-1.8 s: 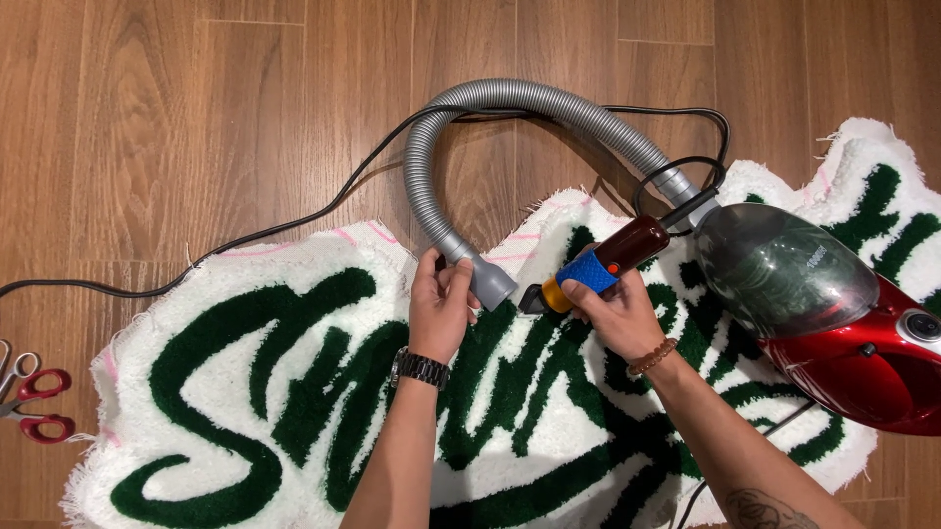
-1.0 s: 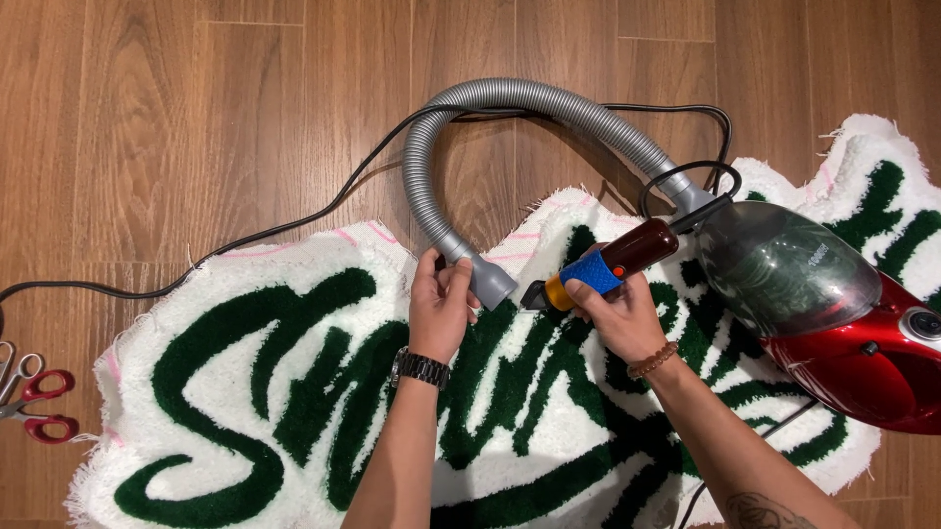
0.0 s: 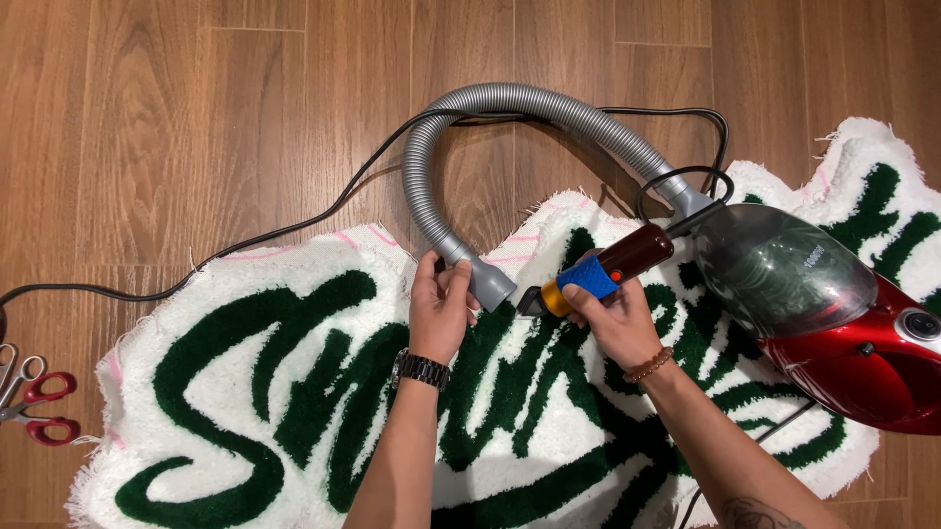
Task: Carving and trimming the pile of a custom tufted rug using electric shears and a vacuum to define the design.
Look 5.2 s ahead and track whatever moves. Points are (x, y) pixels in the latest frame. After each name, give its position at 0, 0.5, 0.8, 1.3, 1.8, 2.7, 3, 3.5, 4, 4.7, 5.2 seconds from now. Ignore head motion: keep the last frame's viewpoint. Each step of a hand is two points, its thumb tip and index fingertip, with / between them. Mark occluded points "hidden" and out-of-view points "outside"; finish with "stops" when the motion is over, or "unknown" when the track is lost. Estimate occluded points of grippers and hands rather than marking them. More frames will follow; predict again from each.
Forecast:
electric shears with maroon body and blue grip: (600, 270) (594, 283) (582, 297) (594, 287) (584, 299) (581, 302) (577, 305) (583, 303) (581, 314) (643, 282) (653, 274)
grey ribbed vacuum hose with nozzle: (479, 98) (478, 96) (477, 96) (474, 95) (473, 97) (473, 97) (472, 97) (473, 96) (471, 97) (470, 122) (473, 120)
left hand: (461, 268)/(446, 251) (461, 266)/(443, 249) (461, 266)/(442, 250) (460, 266)/(443, 248) (459, 264)/(442, 249) (459, 264)/(442, 249) (458, 264)/(444, 248) (458, 265)/(445, 249) (458, 264)/(442, 248) (483, 321)/(472, 299) (477, 339)/(463, 309)
right hand: (565, 284)/(571, 285) (562, 299)/(565, 291) (555, 311)/(556, 311) (564, 299)/(565, 297) (550, 312)/(554, 315) (546, 318)/(550, 324) (545, 319)/(548, 325) (551, 314)/(555, 322) (549, 324)/(553, 333) (610, 284)/(623, 286) (620, 282)/(631, 273)

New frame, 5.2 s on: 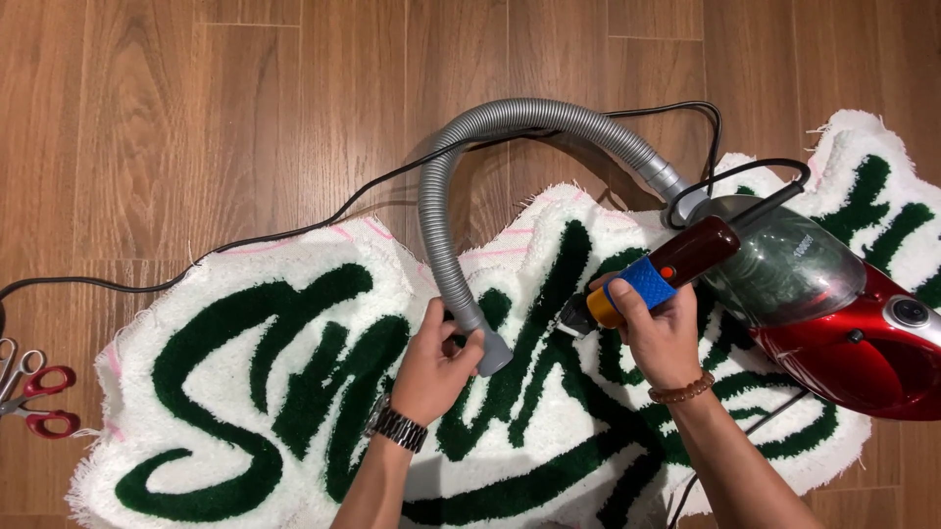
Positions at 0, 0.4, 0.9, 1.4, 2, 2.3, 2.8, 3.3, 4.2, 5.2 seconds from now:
electric shears with maroon body and blue grip: (654, 275) (591, 288) (572, 303) (713, 225) (736, 69) (728, 271) (621, 304) (573, 289) (617, 299) (587, 318)
grey ribbed vacuum hose with nozzle: (479, 121) (470, 111) (481, 108) (489, 123) (492, 174) (497, 164) (497, 125) (498, 117) (491, 110) (497, 106)
left hand: (480, 337)/(466, 307) (461, 297)/(452, 280) (466, 294)/(457, 272) (486, 333)/(482, 304) (480, 352)/(485, 334) (467, 333)/(471, 306) (469, 321)/(451, 286) (475, 314)/(453, 279) (485, 316)/(456, 283) (469, 301)/(448, 271)
right hand: (622, 282)/(633, 273) (556, 319)/(582, 277) (535, 330)/(566, 288) (687, 287)/(694, 208) (677, 140)/(748, 48) (679, 349)/(701, 244) (579, 318)/(606, 296) (538, 319)/(565, 275) (574, 324)/(610, 283) (542, 341)/(578, 302)

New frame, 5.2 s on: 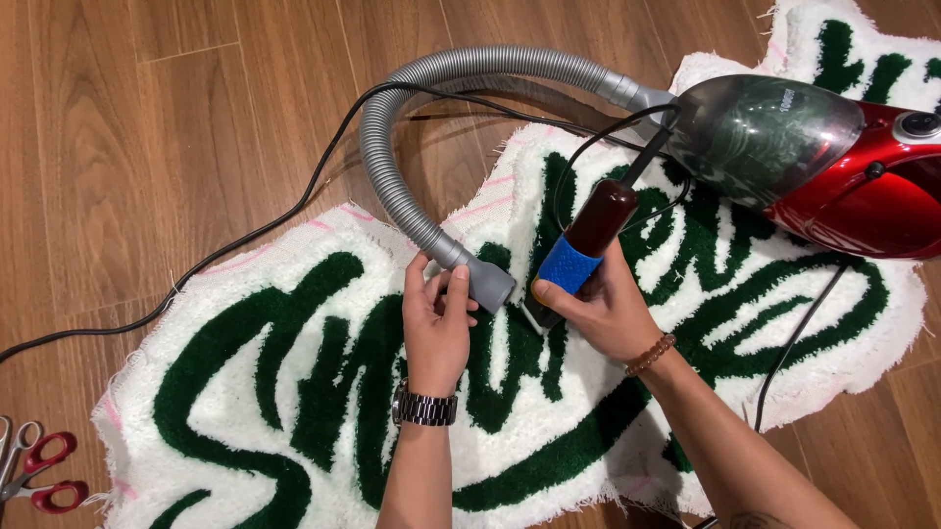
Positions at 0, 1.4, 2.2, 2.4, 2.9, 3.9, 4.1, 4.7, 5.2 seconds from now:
electric shears with maroon body and blue grip: (579, 251) (605, 296) (600, 313) (598, 319) (602, 321) (599, 318) (598, 319) (600, 322) (635, 327)
right hand: (541, 287)/(566, 240) (545, 305)/(589, 288) (544, 301)/(567, 307) (545, 305)/(558, 316) (545, 309)/(581, 303) (548, 297)/(558, 315) (550, 298)/(561, 314) (549, 299)/(562, 310) (581, 303)/(611, 310)

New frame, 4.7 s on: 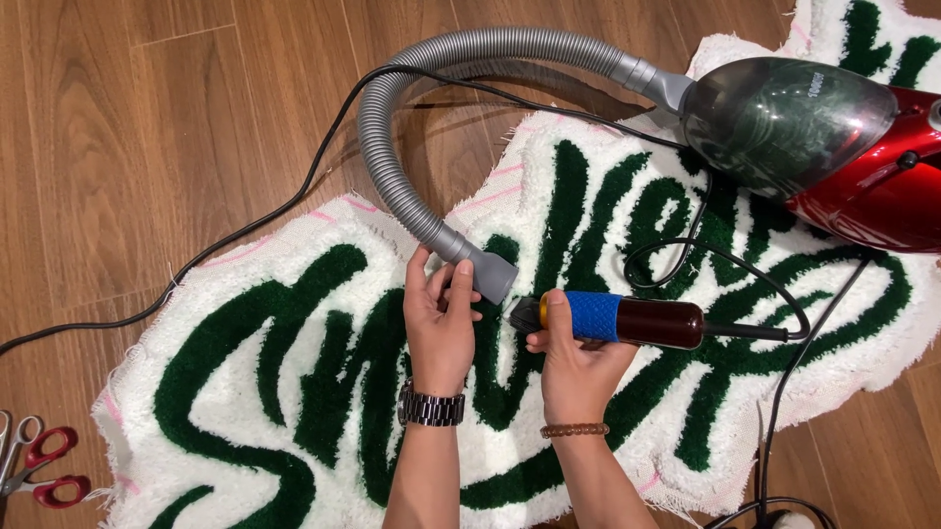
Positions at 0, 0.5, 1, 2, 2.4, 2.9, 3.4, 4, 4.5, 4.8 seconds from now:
electric shears with maroon body and blue grip: (610, 317) (647, 323) (645, 297) (619, 283) (610, 260) (604, 264) (623, 272) (610, 293) (600, 320) (596, 331)
left hand: (468, 268)/(434, 239) (469, 266)/(437, 244) (467, 264)/(434, 242) (445, 258)/(412, 240) (443, 257)/(408, 240) (443, 257)/(407, 239) (442, 257)/(407, 239) (442, 257)/(406, 239) (445, 258)/(410, 241) (450, 259)/(420, 233)
right hand: (557, 293)/(570, 305) (591, 297)/(622, 304) (585, 291)/(632, 270) (560, 299)/(600, 260) (561, 291)/(589, 245) (557, 294)/(583, 247) (565, 288)/(602, 253) (550, 298)/(596, 274) (536, 311)/(593, 296) (539, 321)/(597, 296)

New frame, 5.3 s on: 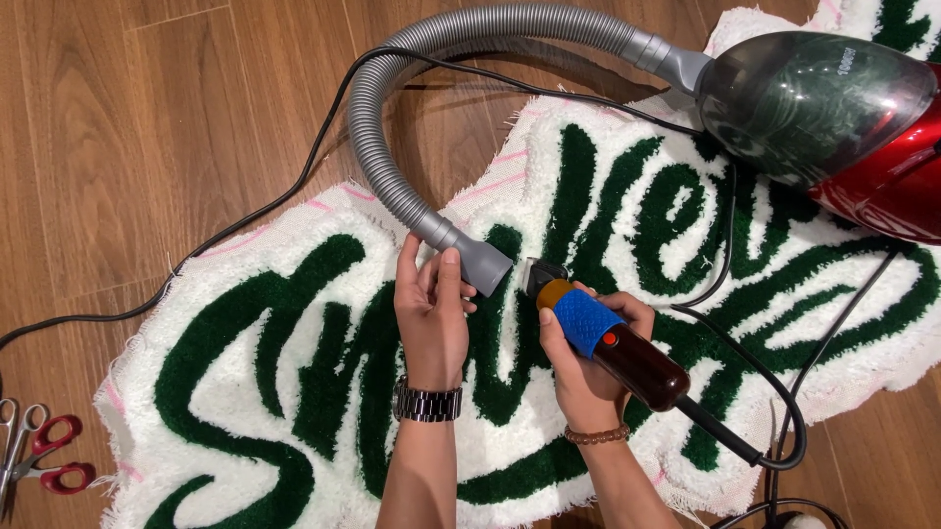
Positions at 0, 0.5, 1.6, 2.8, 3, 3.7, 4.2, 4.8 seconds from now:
electric shears with maroon body and blue grip: (603, 332) (609, 337) (610, 324) (614, 304) (613, 295) (615, 296) (611, 277) (613, 283)
left hand: (454, 256)/(422, 229) (455, 258)/(421, 230) (453, 255)/(417, 233) (451, 252)/(415, 231) (451, 252)/(414, 232) (447, 251)/(411, 232) (442, 253)/(407, 233) (438, 252)/(403, 232)
right hand: (544, 318)/(605, 299) (548, 322)/(611, 303) (556, 305)/(611, 299) (551, 294)/(602, 281) (553, 291)/(603, 274) (556, 291)/(606, 273) (555, 283)/(595, 255) (555, 287)/(597, 259)

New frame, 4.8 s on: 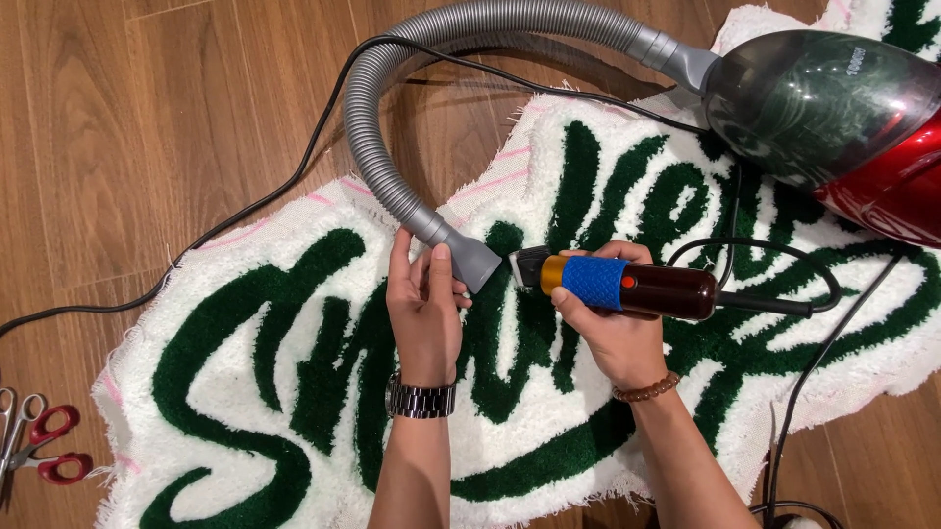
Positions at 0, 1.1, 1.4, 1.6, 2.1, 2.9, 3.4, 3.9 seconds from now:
electric shears with maroon body and blue grip: (616, 284) (636, 283) (622, 282) (619, 280) (624, 286) stops
left hand: (440, 250)/(405, 230) (462, 256)/(429, 231) stops
right hand: (558, 287)/(601, 258) (577, 276)/(599, 291) (565, 277)/(588, 293) (562, 275)/(587, 288) (570, 272)/(593, 288) stops

